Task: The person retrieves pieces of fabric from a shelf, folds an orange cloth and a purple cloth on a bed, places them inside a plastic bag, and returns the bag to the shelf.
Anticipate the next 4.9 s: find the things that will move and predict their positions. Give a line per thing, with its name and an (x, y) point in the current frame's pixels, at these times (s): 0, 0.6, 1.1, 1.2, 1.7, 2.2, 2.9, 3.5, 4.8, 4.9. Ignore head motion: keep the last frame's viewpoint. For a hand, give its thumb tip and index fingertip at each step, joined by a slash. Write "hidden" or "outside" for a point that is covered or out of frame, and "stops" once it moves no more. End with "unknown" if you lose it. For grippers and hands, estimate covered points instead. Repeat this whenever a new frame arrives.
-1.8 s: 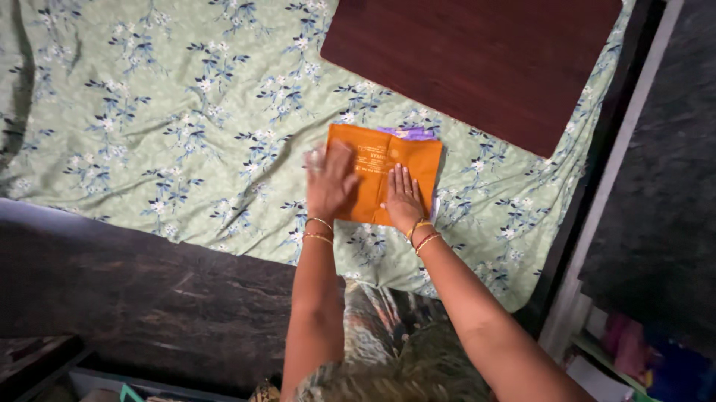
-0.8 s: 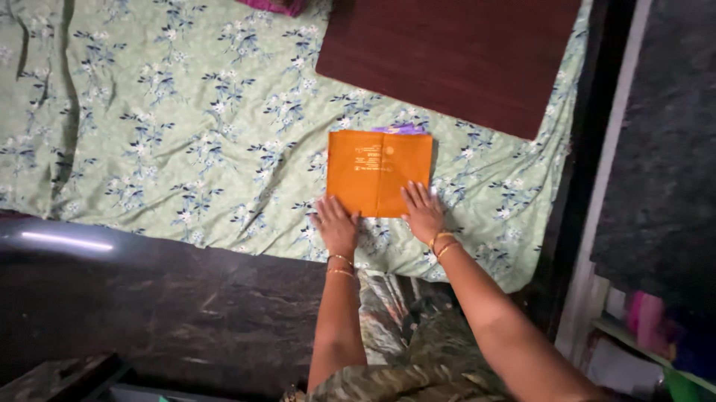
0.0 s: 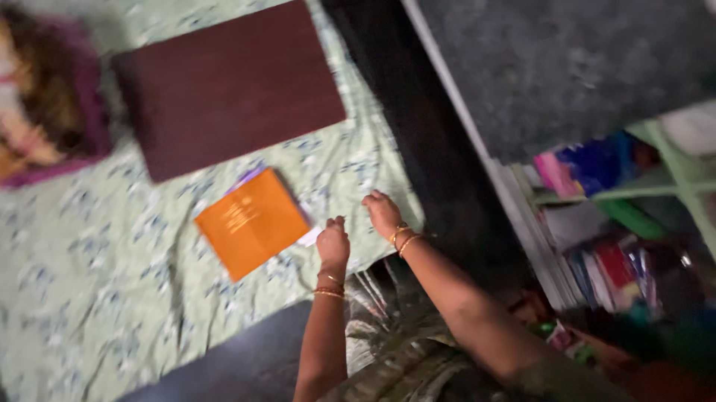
clear plastic bag of folded fabrics: (660, 268) (660, 268) (660, 268) (660, 268) (660, 268) (660, 268) (670, 291) (652, 231) (202, 276) (189, 285)
left hand: (342, 230)/(340, 222) (483, 223)/(485, 196) (557, 221)/(562, 192) (571, 226)/(573, 200) (628, 280)/(640, 259) (688, 294)/(700, 271) (677, 302)/(687, 291) (613, 262)/(600, 258) (217, 308)/(164, 324) (211, 308)/(159, 324)
right hand: (371, 207)/(364, 204) (494, 198)/(496, 193) (589, 208)/(612, 196) (600, 220)/(624, 208) (657, 276)/(661, 273) outside/(713, 294) (669, 280)/(661, 280) (653, 256)/(657, 253) (286, 237)/(289, 204) (248, 253)/(255, 207)

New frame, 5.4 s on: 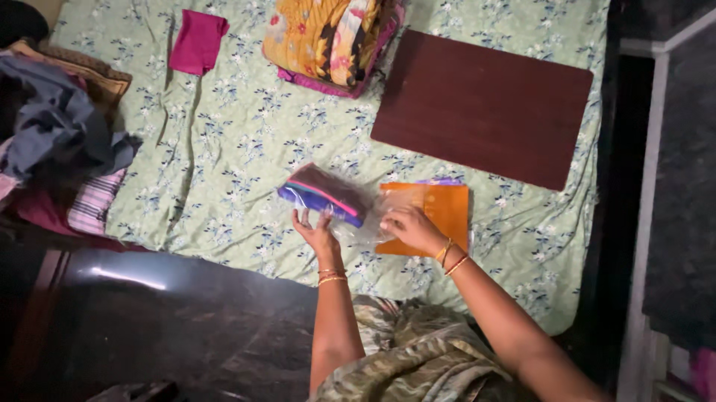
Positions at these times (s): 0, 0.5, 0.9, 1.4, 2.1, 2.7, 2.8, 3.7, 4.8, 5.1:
orange cloth: (427, 216) (427, 216) (427, 216) (427, 216) (429, 212) (425, 214) (424, 210) (432, 223) (430, 213) (414, 224)
purple patterned cloth: (441, 182) (441, 182) (441, 182) (441, 182) (441, 182) (441, 182) (441, 182) (441, 182) (456, 215) (447, 215)
clear plastic bag of folded fabrics: (330, 201) (334, 182) (329, 169) (323, 182) (306, 177) stops
left hand: (327, 215)/(295, 208) (322, 182)/(296, 167) (303, 191)/(276, 179) (347, 219)/(335, 203) (411, 245)/(406, 238) (423, 260)/(413, 240) (424, 259)/(410, 232) (407, 242)/(403, 243) (409, 228)/(408, 229) (393, 241)/(388, 241)
right hand: (382, 225)/(387, 220) (378, 226)/(376, 217) (371, 228)/(354, 217) (376, 239)/(373, 230) (461, 237)/(475, 226) (450, 230)/(448, 225) (451, 224)/(450, 219) (438, 242)/(439, 224) (454, 235)/(464, 223) (449, 231)/(453, 230)

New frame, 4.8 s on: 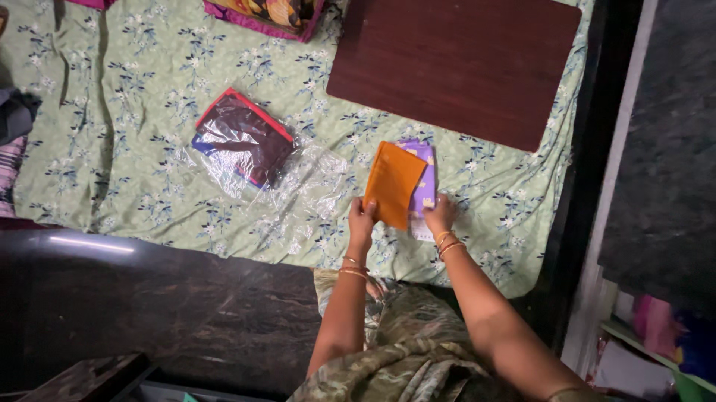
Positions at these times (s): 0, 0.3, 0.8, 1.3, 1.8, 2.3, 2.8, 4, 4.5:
orange cloth: (394, 184) (378, 196) (365, 205) (348, 209) (344, 204) (380, 186) (335, 200) (358, 179) (371, 178)
purple patterned cloth: (423, 181) (414, 182) (419, 170) (373, 194) (374, 197) (400, 194) (371, 229) (371, 221) (383, 219)
left hand: (373, 201)/(372, 201) (356, 215)/(351, 214) (346, 225)/(344, 225) (333, 221)/(343, 220) (354, 221)/(347, 219) (372, 218)/(370, 203) (290, 203)/(322, 191) (366, 230)/(352, 196) (380, 231)/(362, 191)
right hand: (421, 203)/(432, 190) (415, 201)/(419, 198) (432, 180)/(439, 174) (383, 214)/(384, 202) (381, 223)/(381, 219) (383, 205)/(364, 185) (380, 214)/(369, 198) (384, 210)/(385, 169) (382, 194)/(385, 180)

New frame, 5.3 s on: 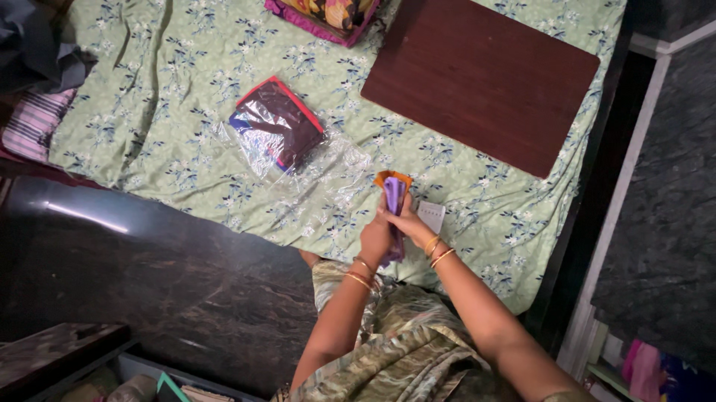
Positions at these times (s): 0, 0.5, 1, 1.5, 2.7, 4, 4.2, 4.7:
orange cloth: (386, 183) (392, 191) (372, 215) (315, 166) (262, 134) (278, 101) (277, 99) (283, 109)
purple patterned cloth: (394, 212) (410, 190) (386, 211) (328, 180) (273, 147) (277, 122) (273, 123) (278, 134)
clear plastic bag of folded fabrics: (281, 130) (281, 130) (281, 130) (290, 127) (274, 121) (268, 103) (262, 101) (260, 105)
left hand: (393, 228)/(381, 194) (395, 233)/(395, 209) (323, 210)/(324, 195) (313, 189)/(311, 169) (293, 190)/(297, 172) (288, 194)/(298, 173) stops
right hand: (380, 210)/(396, 191) (387, 197)/(401, 186) (372, 212)/(382, 191) (341, 196)/(335, 170) (289, 151)/(283, 141) (267, 147)/(254, 134) (262, 134)/(261, 124) (284, 157)/(280, 136)

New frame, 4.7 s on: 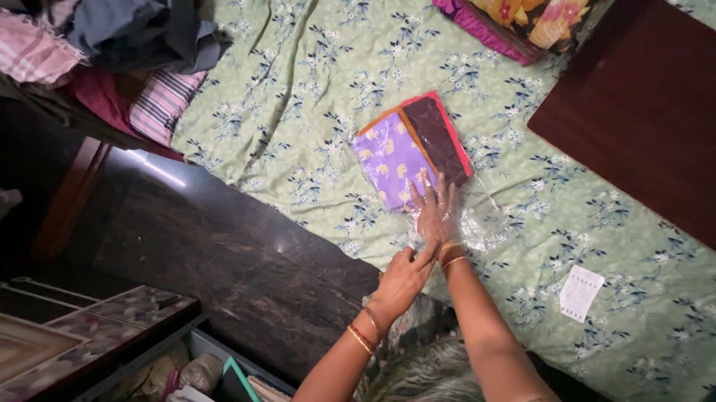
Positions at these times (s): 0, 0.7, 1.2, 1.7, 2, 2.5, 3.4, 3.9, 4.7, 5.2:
orange cloth: (414, 138) (414, 138) (414, 138) (414, 138) (414, 138) (460, 194) (462, 213) (468, 219) (465, 234) (495, 261)
purple patterned cloth: (394, 161) (394, 161) (394, 161) (394, 161) (394, 161) (425, 203) (431, 222) (433, 215) (458, 203) (484, 226)
clear plastic bag of folded fabrics: (414, 157) (417, 166) (432, 181) (432, 181) (432, 181) (451, 203) (455, 217) (458, 211) (470, 217) (501, 249)
left hand: (417, 272)/(434, 247) (418, 280)/(436, 260) (415, 274)/(428, 265) (406, 267)/(422, 240) (411, 275)/(422, 239) (402, 261)/(406, 252) (413, 245)/(411, 265) (402, 254)/(388, 260) (443, 252)/(435, 210) (476, 280)/(470, 231)
right hand: (408, 207)/(411, 182) (449, 238)/(456, 216) (532, 217)/(527, 204) (514, 214)/(479, 211) (506, 219)/(481, 212) (503, 234)/(501, 229) (457, 236)/(447, 185) (455, 217)/(447, 164) (474, 227)/(486, 220) (500, 253)/(514, 248)

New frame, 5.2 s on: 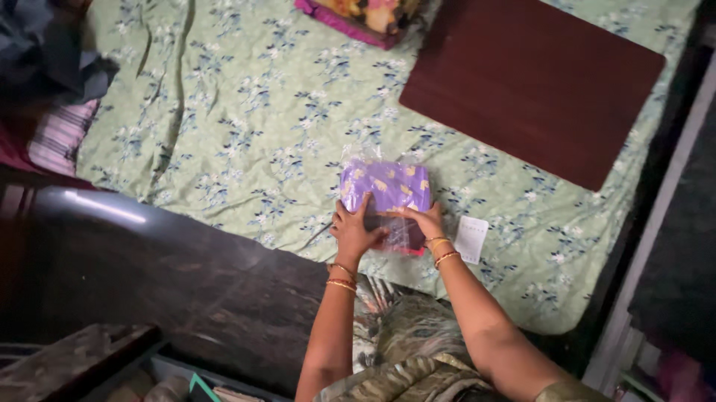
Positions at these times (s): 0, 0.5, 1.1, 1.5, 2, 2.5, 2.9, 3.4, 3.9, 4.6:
orange cloth: (386, 213) (482, 252) outside outside outside outside outside outside outside outside
purple patterned cloth: (385, 186) (496, 218) outside outside outside outside outside outside outside outside
clear plastic bag of folded fabrics: (387, 201) (480, 224) outside outside outside outside outside outside outside outside
left hand: (384, 236)/(367, 192) (447, 254)/(467, 204) (588, 388)/(648, 352) outside outside outside outside outside outside outside
right hand: (403, 208)/(418, 202) (469, 230)/(490, 225) outside outside outside outside outside outside outside outside

